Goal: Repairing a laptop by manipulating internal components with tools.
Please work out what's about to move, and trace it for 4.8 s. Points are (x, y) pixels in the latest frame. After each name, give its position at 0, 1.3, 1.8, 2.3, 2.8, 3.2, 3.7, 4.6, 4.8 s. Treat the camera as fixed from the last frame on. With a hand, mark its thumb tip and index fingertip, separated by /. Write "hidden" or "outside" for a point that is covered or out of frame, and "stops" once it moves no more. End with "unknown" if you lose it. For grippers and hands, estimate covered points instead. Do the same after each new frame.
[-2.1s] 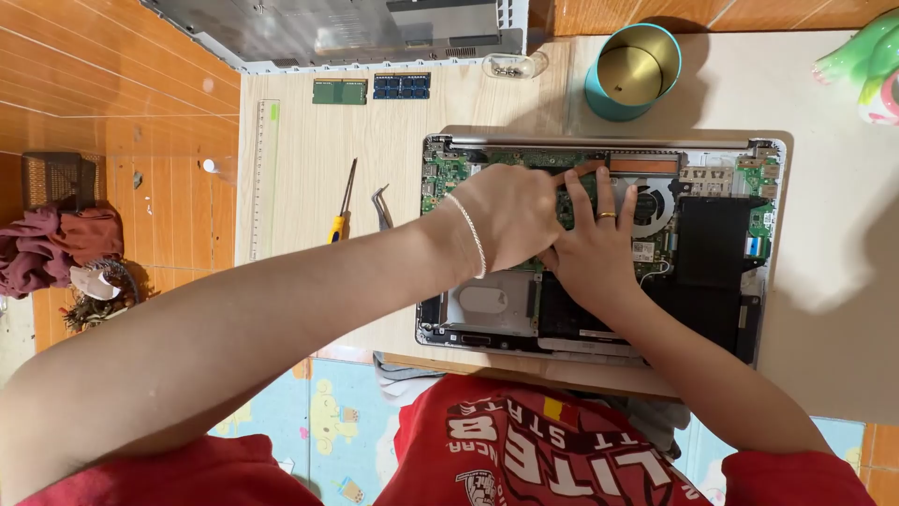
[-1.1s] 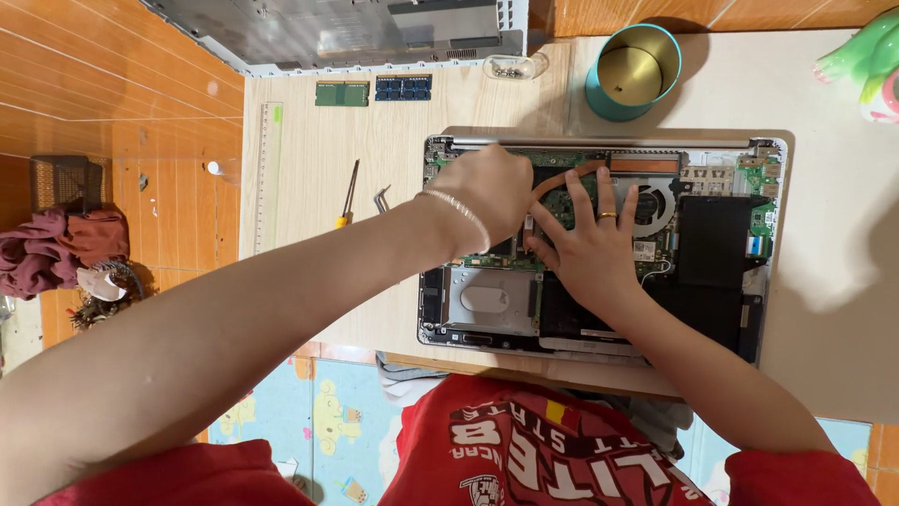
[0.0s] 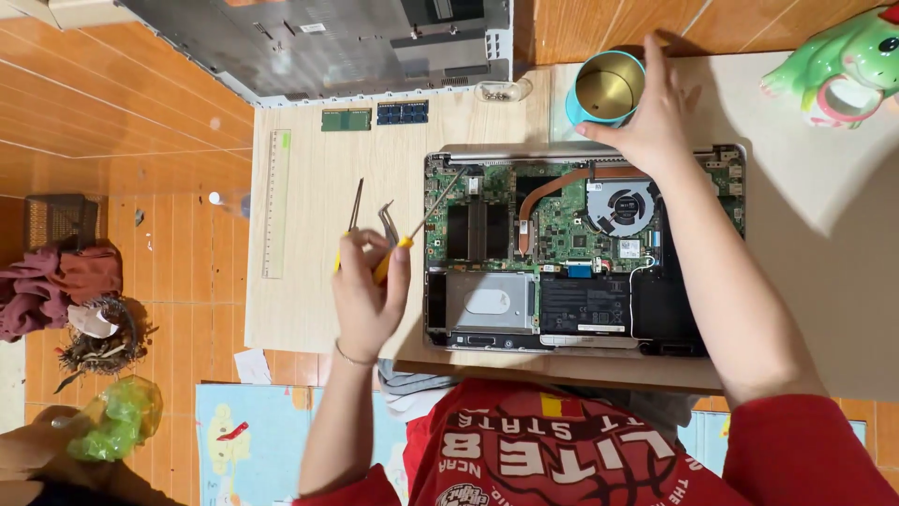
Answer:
teal round tin with gold interior: (607, 93) (583, 235) (586, 235) (585, 236) (588, 224) (620, 100) (607, 85) stops
yellow screwdriver with red grip: (406, 242) (521, 299) (520, 282) (524, 286) (491, 276) (442, 267) (426, 263) (440, 266) (441, 266)
left hand: (405, 247)/(384, 243) (527, 318)/(508, 294) (525, 293)/(504, 279) (529, 296)/(511, 282) (488, 281)/(480, 270) (427, 266)/(427, 262) (406, 258)/(410, 260) (424, 259)/(426, 264) (425, 259)/(426, 263)
right hand: (580, 130)/(655, 33) (555, 267)/(599, 226) (552, 273)/(604, 231) (551, 276)/(601, 234) (550, 270)/(600, 216) (591, 148)/(651, 72) (574, 164)/(611, 121) (524, 252)/(513, 225) (522, 255)/(514, 227)

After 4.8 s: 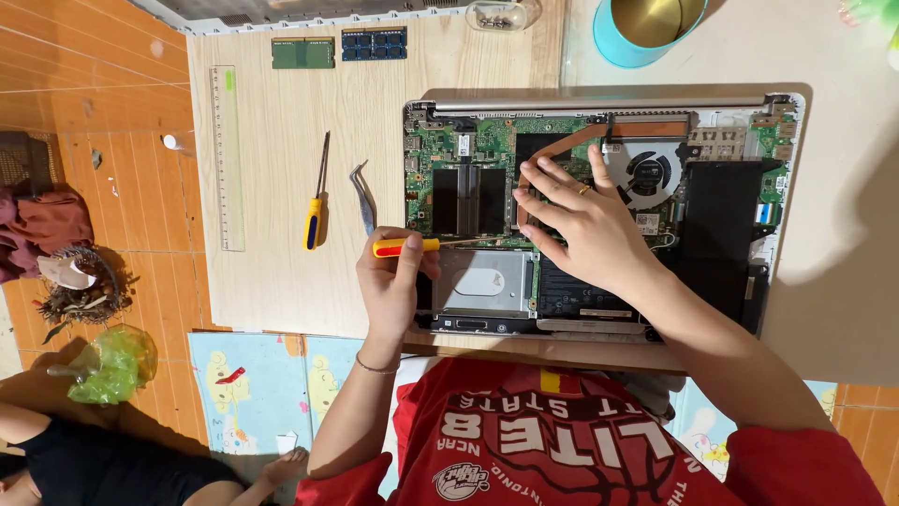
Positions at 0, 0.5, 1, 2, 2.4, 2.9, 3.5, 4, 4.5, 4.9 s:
yellow screwdriver with red grip: (434, 245) (432, 244) (432, 242) (432, 240) (425, 252) (462, 266) (470, 256) (468, 252) (485, 265) hidden
left hand: (416, 237)/(418, 240) (412, 236)/(417, 241) (412, 234)/(416, 239) (413, 231)/(417, 236) (403, 252)/(399, 244) (465, 276)/(454, 258) (476, 264)/(464, 250) (474, 259)/(460, 246) (495, 269)/(480, 257) (513, 271)/(513, 264)
right hand: (526, 229)/(518, 196) (524, 231)/(518, 199) (523, 231)/(519, 201) (512, 244)/(520, 202) (510, 242)/(527, 203) (512, 237)/(524, 201) (514, 236)/(524, 201) (514, 234)/(524, 200) (517, 224)/(526, 202) (523, 222)/(527, 202)

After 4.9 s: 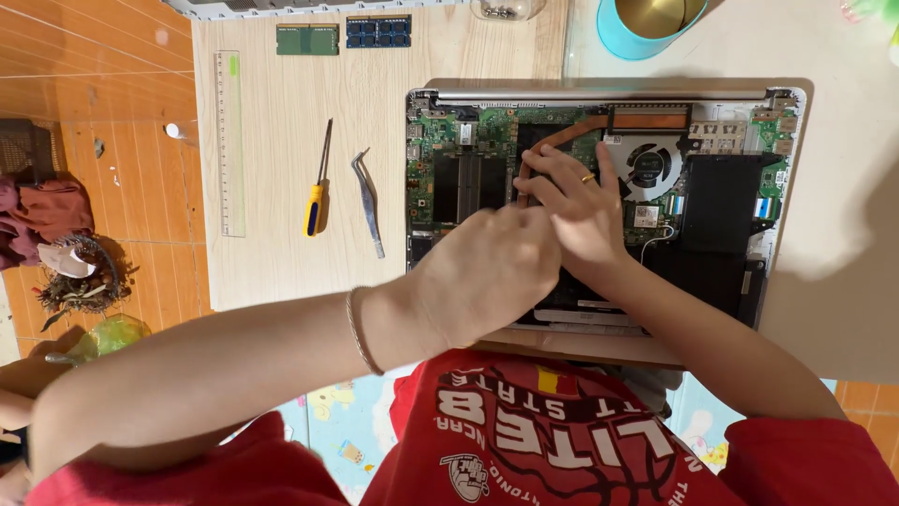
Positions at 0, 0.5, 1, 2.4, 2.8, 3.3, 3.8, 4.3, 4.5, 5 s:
left hand: (507, 254)/(507, 247) (494, 249)/(496, 234) (537, 268)/(543, 247) (523, 271)/(537, 254) (491, 285)/(499, 286) (489, 266)/(493, 252) (500, 249)/(498, 255) (514, 229)/(510, 221) (492, 252)/(492, 254) (449, 243)/(464, 234)

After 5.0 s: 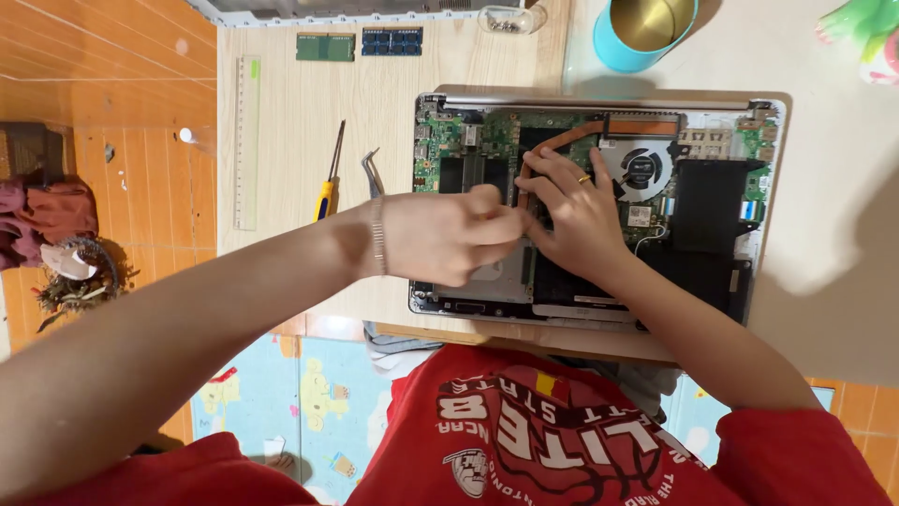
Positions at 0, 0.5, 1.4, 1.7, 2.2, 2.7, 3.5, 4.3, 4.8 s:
teal round tin with gold interior: (645, 27) (645, 27) (612, 132) (616, 184) (620, 190) (616, 191) (619, 183) (664, 6) (665, 11)
yellow screwdriver with red grip: hidden (433, 200) (460, 242) (496, 273) (549, 278) (561, 269) (513, 245) (434, 204) (461, 183)
left hand: (453, 239)/(468, 230) (439, 224)/(431, 201) (444, 250)/(435, 244) (501, 289)/(483, 265) (558, 309)/(541, 273) (572, 296)/(557, 261) (504, 256)/(499, 239) (407, 201)/(419, 196) (444, 176)/(451, 175)
right hand: (518, 214)/(523, 186) (520, 210)/(548, 163) (575, 178)/(654, 76) (572, 226)/(643, 166) (573, 236)/(644, 182) (573, 234)/(641, 180) (569, 227)/(636, 171) (630, 62)/outside (527, 204)/(588, 115)

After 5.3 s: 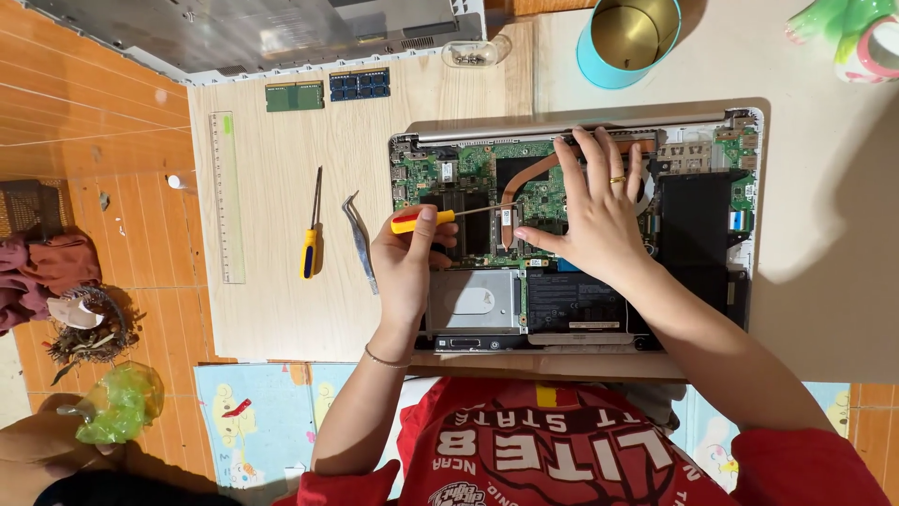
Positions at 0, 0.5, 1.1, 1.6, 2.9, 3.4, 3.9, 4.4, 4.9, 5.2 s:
yellow screwdriver with red grip: (445, 216) (445, 216) (442, 215) (424, 218) (475, 216) (476, 214) (486, 215) hidden hidden hidden
left hand: (427, 212)/(433, 206) (428, 211)/(433, 204) (425, 211)/(432, 204) (403, 218)/(411, 210) (491, 218)/(476, 204) (489, 218)/(474, 204) (499, 220)/(488, 202) (524, 214)/(489, 201) (514, 219)/(509, 221) (526, 212)/(519, 215)
right hand: (515, 233)/(562, 143) (515, 233)/(559, 145) (529, 223)/(524, 210) (523, 217)/(526, 210) (523, 213)/(527, 197) (524, 212)/(527, 199) (524, 212)/(524, 198) (529, 211)/(536, 205) (540, 207)/(542, 189) (539, 211)/(540, 196)

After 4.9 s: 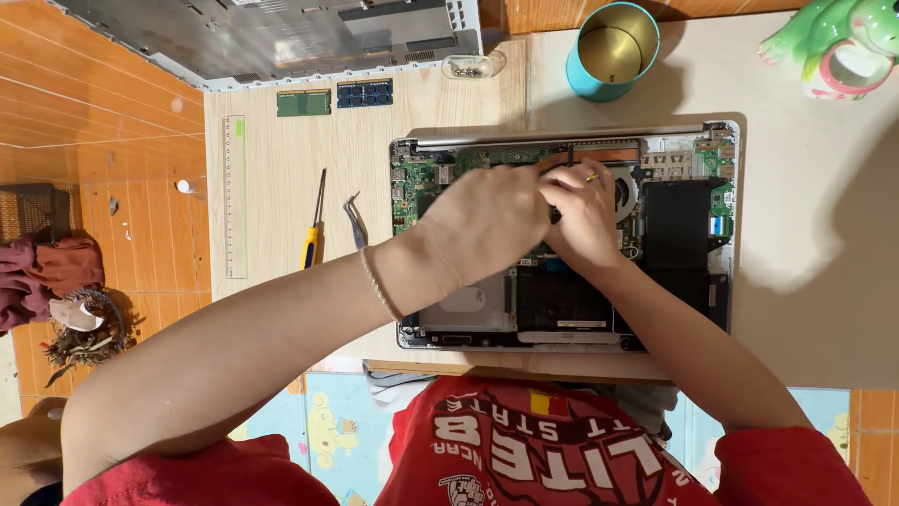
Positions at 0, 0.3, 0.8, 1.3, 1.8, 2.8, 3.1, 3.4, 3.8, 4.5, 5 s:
left hand: (504, 218)/(500, 221) (516, 212)/(510, 215) (531, 223)/(542, 213) (521, 193)/(543, 174) (529, 195)/(544, 177) (530, 231)/(554, 206) (534, 213)/(569, 201) (516, 208)/(521, 205) (495, 230)/(490, 230) (480, 223)/(484, 220) (402, 222)/(423, 192)
right hand: (532, 213)/(533, 196) (530, 217)/(531, 203) (529, 208)/(536, 198) (523, 211)/(532, 201) (527, 215)/(539, 206) (529, 211)/(534, 190) (523, 209)/(536, 181) (527, 209)/(535, 195) (528, 203)/(534, 189) (523, 212)/(530, 192) (494, 220)/(514, 203)

